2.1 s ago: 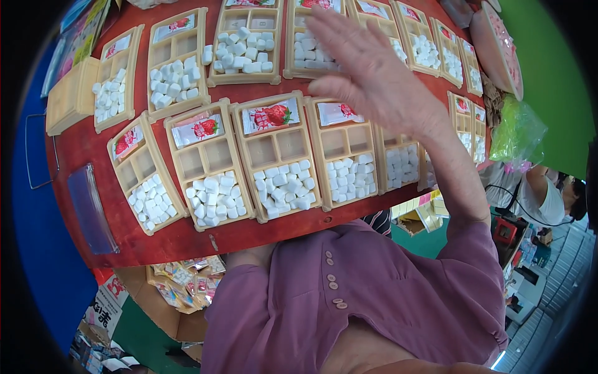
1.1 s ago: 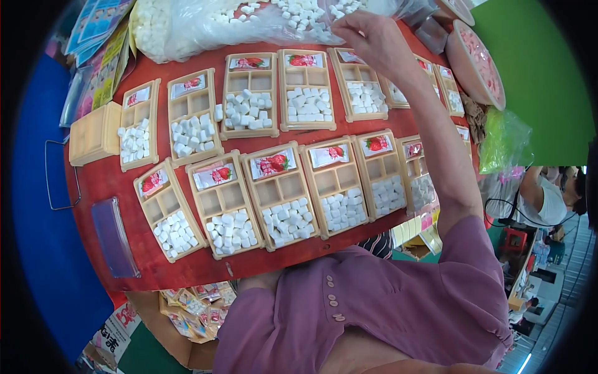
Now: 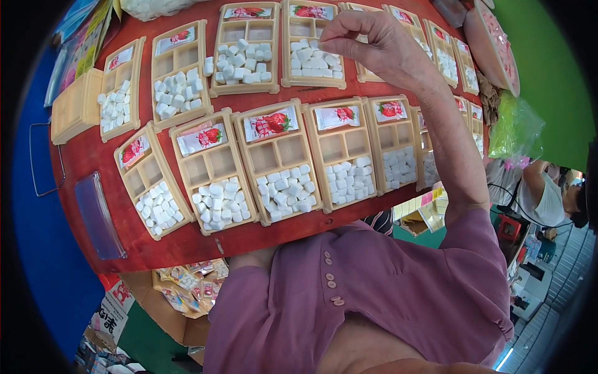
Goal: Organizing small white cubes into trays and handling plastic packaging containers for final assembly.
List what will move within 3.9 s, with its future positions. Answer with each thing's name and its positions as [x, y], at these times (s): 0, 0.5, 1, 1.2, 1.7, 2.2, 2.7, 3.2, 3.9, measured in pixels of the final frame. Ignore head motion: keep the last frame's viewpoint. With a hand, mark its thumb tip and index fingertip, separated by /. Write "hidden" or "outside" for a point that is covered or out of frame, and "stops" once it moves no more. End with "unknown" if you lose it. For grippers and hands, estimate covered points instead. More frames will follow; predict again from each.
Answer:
beige compartment tray with white cubes and strawberry packet: [245, 48] [245, 48] [245, 48] [245, 48] [245, 48] [245, 48] [245, 48] [244, 48] [258, 50]
right hand: [325, 45]/[325, 44] [317, 55]/[320, 53] [314, 56]/[331, 47] [325, 63]/[334, 46] [317, 127]/[301, 52] [320, 123]/[307, 47] [319, 130]/[307, 53] [257, 110]/[235, 43] [281, 119]/[259, 57]

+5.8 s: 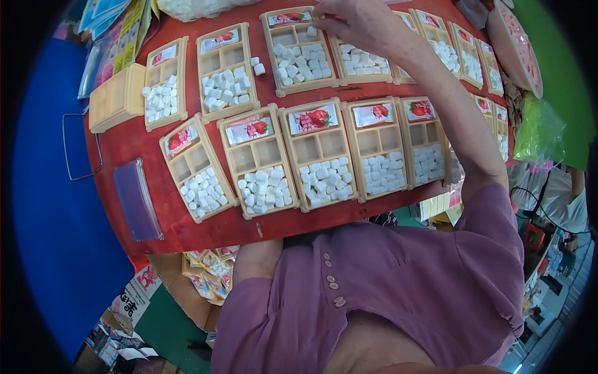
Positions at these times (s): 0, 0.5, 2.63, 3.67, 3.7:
right hand: [322, 19]/[323, 14] [315, 22]/[319, 19] [308, 112]/[280, 54] [319, 134]/[290, 68] [319, 134]/[290, 68]

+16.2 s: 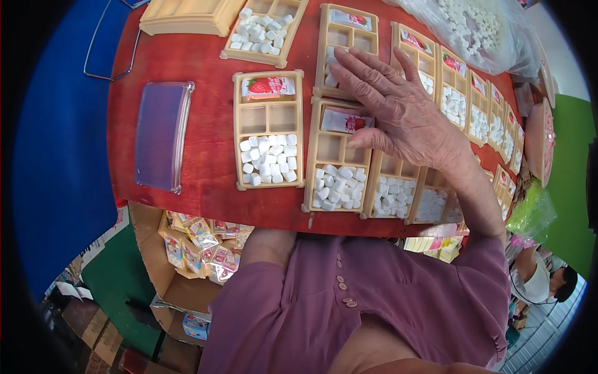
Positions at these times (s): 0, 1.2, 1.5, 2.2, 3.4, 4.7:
small white marshmallow cube: hidden hidden [286, 17] outside hidden hidden
left hand: [270, 130]/[283, 116] [268, 134]/[284, 116] [275, 142]/[293, 123] [279, 156]/[301, 137] unknown
right hand: [349, 150]/[337, 68] [285, 28]/[280, 17] [287, 13]/[289, 9] outside [294, 113]/[269, 44] [287, 98]/[266, 27]

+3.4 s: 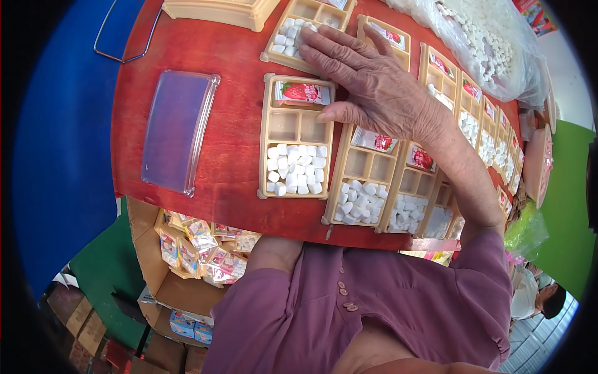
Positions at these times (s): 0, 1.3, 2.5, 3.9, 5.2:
right hand: [324, 123]/[306, 47] [319, 106]/[306, 28] [303, 119]/[299, 45] [477, 149]/[498, 128] [499, 201]/[500, 172]

